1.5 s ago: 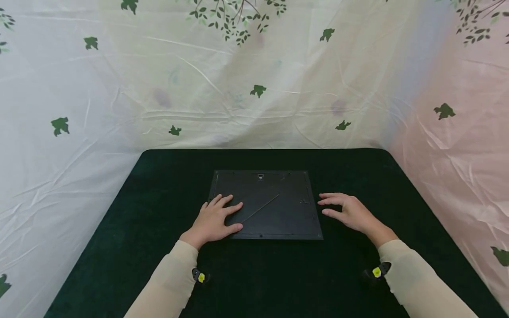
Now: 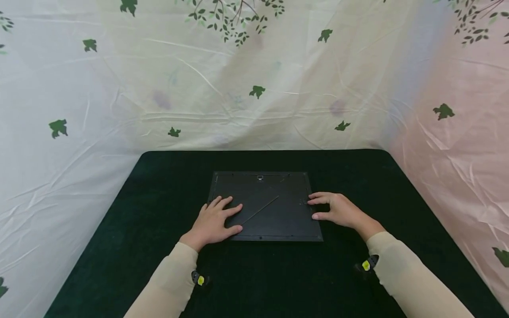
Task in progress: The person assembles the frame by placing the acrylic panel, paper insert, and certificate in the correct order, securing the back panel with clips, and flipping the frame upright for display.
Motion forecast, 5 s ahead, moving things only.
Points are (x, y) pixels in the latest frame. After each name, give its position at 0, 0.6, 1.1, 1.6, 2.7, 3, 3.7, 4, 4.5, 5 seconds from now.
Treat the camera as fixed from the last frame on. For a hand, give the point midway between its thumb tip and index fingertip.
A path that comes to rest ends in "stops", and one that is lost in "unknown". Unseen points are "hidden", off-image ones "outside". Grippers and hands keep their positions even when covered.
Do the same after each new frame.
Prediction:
right hand: (311, 210) (310, 211) (310, 206) (308, 196) (306, 195) (305, 197) (305, 196) (306, 196) (286, 206) (273, 203)

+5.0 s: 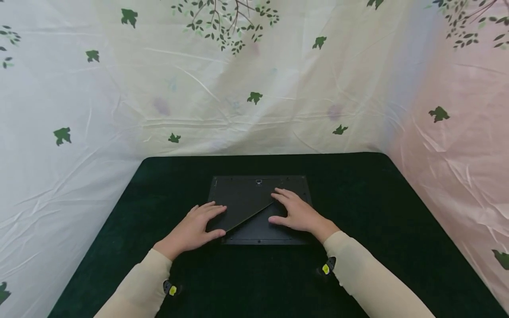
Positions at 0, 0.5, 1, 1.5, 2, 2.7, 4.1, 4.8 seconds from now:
left hand: (227, 219) (230, 204) (239, 185) (247, 172) (229, 197) (234, 224) (235, 223) (208, 213)
right hand: (271, 207) (260, 200) (263, 194) stops

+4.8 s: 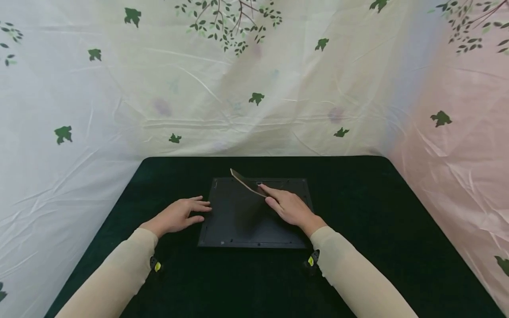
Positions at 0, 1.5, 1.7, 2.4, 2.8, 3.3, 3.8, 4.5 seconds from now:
left hand: (209, 214) (212, 219) (213, 220) (213, 201) (219, 195) stops
right hand: (264, 192) (264, 192) (265, 192) (265, 191) (265, 191) (263, 195) (259, 201) (257, 206)

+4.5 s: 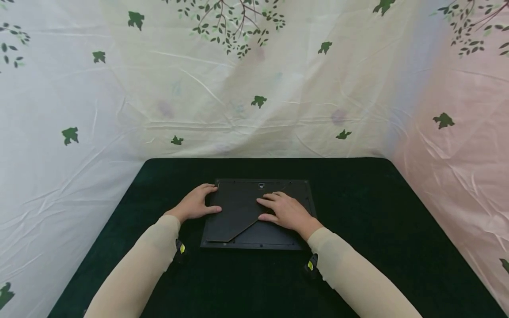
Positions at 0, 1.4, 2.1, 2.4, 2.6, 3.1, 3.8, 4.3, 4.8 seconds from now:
left hand: (220, 198) (222, 198) (223, 196) (229, 191) (233, 190) (236, 190) stops

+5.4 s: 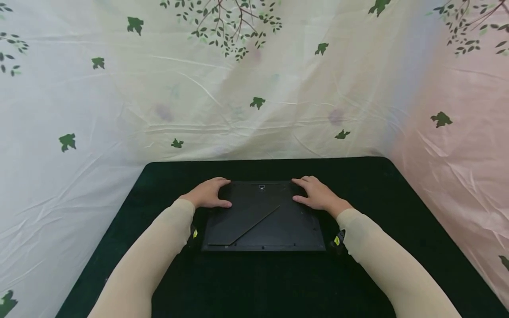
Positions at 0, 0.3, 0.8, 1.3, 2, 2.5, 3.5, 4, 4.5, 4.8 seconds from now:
left hand: (232, 193) (232, 201) (235, 209) unknown
right hand: (294, 189) (292, 188) (291, 189) (291, 189) (291, 191) (292, 190) (307, 215) (304, 220) unknown

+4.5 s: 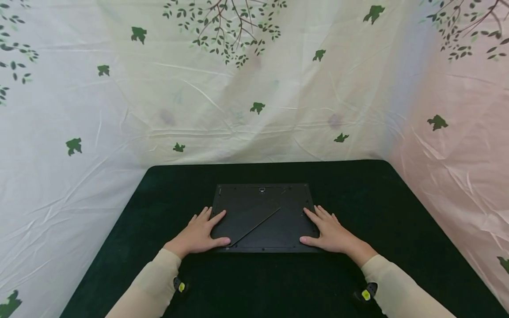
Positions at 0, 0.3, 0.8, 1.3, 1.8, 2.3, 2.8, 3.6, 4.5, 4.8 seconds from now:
black picture frame with kickstand: (263, 216) (263, 216) (264, 216) (266, 209) (270, 195) (276, 191) stops

